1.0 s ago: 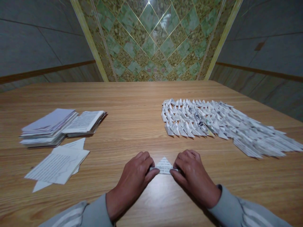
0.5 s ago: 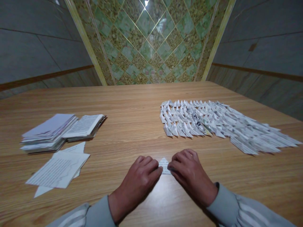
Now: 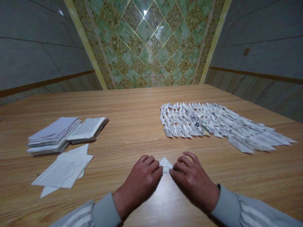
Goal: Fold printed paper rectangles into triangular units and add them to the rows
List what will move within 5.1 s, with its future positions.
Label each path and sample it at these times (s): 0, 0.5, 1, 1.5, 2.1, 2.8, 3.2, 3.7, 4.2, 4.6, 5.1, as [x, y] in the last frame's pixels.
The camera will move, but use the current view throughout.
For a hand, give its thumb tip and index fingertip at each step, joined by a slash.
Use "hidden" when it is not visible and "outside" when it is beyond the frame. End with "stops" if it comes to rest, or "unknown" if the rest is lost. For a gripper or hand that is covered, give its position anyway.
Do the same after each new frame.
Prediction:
folded printed paper: [165, 166] [161, 161] [163, 169] [158, 162] [163, 172] [159, 155] [157, 159] [160, 159] [158, 163] [157, 161] [158, 164]
left hand: [162, 172]/[161, 174] [162, 163]/[160, 164] [161, 164]/[161, 172] [155, 160]/[155, 167] [155, 164]/[154, 172] [159, 164]/[160, 162] [158, 162]/[158, 161] [160, 165]/[159, 168] [156, 165]/[155, 153] [162, 167]/[158, 151] [158, 169]/[158, 152]
right hand: [171, 175]/[171, 176] [161, 160]/[164, 162] [167, 157]/[170, 161] [178, 143]/[182, 149] [165, 168]/[170, 173] [165, 161]/[164, 163] [159, 169]/[159, 168] [160, 160]/[162, 165] [163, 165]/[161, 162] [162, 166]/[157, 161] [164, 169]/[157, 164]

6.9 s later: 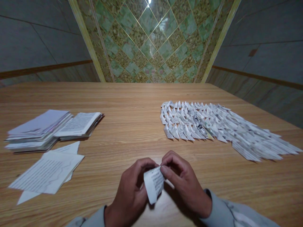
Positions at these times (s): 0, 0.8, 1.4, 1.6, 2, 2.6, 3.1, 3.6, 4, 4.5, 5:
folded printed paper: [154, 183] [156, 182] [161, 176] [162, 176] [161, 178] [161, 178] [161, 177] [167, 168] [163, 168] [165, 170] [165, 176]
left hand: [153, 177]/[155, 171] [157, 170]/[158, 177] [151, 168]/[156, 161] [153, 171]/[156, 168] [155, 169]/[159, 176] [157, 170]/[157, 179] [156, 167]/[153, 176] [155, 169]/[155, 167] [160, 176]/[154, 173] [158, 172]/[154, 162] [161, 176]/[164, 178]
right hand: [161, 167]/[163, 173] [160, 170]/[162, 176] [165, 160]/[168, 169] [166, 161]/[169, 169] [165, 161]/[168, 170] [164, 164]/[168, 172] [165, 164]/[167, 170] [165, 159]/[168, 165] [166, 159]/[167, 164] [160, 167]/[164, 166] [159, 169]/[163, 173]

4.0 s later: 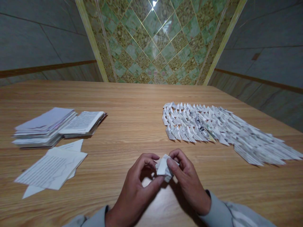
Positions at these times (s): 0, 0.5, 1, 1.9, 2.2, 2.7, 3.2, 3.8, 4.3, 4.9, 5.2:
folded printed paper: [165, 168] [167, 171] [167, 176] [163, 171] [164, 171] [162, 173] [161, 174] [164, 176] [163, 175] [163, 169] [160, 176]
left hand: [162, 176]/[156, 173] [160, 172]/[156, 162] [163, 176]/[166, 179] [161, 171]/[162, 175] [160, 168]/[160, 175] [160, 172]/[157, 162] [161, 171]/[161, 175] [161, 172]/[162, 178] [160, 171]/[157, 179] [161, 170]/[161, 176] [164, 175]/[161, 179]
right hand: [168, 159]/[169, 165] [162, 167]/[166, 167] [162, 170]/[165, 174] [167, 164]/[171, 169] [168, 164]/[172, 169] [166, 165]/[170, 170] [166, 167]/[167, 170] [161, 175]/[163, 169] [166, 165]/[170, 172] [169, 159]/[172, 167] [164, 166]/[168, 171]

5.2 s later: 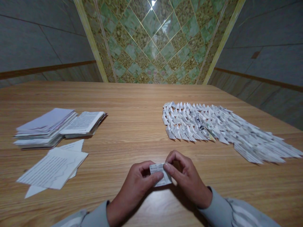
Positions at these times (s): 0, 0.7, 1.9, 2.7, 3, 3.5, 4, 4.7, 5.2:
folded printed paper: [160, 175] [156, 166] [159, 167] [160, 173] [160, 167] [162, 170] stops
left hand: [165, 174]/[162, 178] [158, 165]/[155, 170] [157, 162]/[155, 168] [156, 163]/[153, 157] [154, 163]/[155, 159] [159, 175]/[160, 176] [157, 171]/[158, 174] [156, 170]/[154, 172] [155, 167]/[154, 171]
right hand: [164, 165]/[168, 170] [161, 169]/[165, 176] [164, 165]/[168, 169] [162, 166]/[163, 165] [163, 162]/[164, 163] [166, 165]/[164, 167] [171, 171]/[163, 168] [164, 168]/[164, 169] [168, 166]/[169, 168]

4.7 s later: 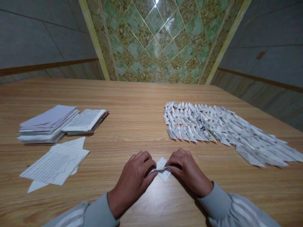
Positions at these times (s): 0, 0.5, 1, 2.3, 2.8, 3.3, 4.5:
folded printed paper: [162, 169] [163, 170] [163, 170] [163, 168] [163, 169] [166, 175] [165, 168]
left hand: [156, 170]/[155, 171] [155, 166]/[154, 170] [154, 165]/[153, 168] [157, 165]/[156, 164] [162, 167]/[161, 173] [163, 172]/[163, 183] [159, 166]/[156, 173]
right hand: [165, 168]/[165, 169] [168, 165]/[170, 168] [169, 164]/[172, 168] [171, 164]/[170, 162] [164, 163]/[167, 170] [165, 163]/[168, 174] [166, 164]/[169, 171]

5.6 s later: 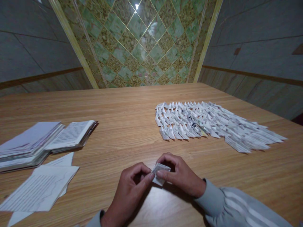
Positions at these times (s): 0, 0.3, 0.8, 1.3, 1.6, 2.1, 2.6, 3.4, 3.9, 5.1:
folded printed paper: [160, 174] [162, 172] [158, 181] [152, 165] [155, 170] [157, 171] [156, 168] [155, 168] stops
left hand: [156, 174]/[153, 183] [155, 172]/[154, 179] [154, 173]/[152, 182] [151, 170]/[151, 171] [148, 171]/[151, 176] [152, 176]/[151, 179] [153, 174]/[151, 179] [150, 171]/[148, 176] [150, 171]/[147, 176] [153, 171]/[155, 169]
right hand: [155, 171]/[159, 172] [160, 163]/[164, 167] [162, 174]/[161, 175] [161, 168]/[161, 163] [160, 168]/[160, 170] [158, 168]/[162, 171] [160, 170]/[163, 173] [159, 166]/[163, 166] [159, 166]/[163, 166] [154, 168]/[157, 168]

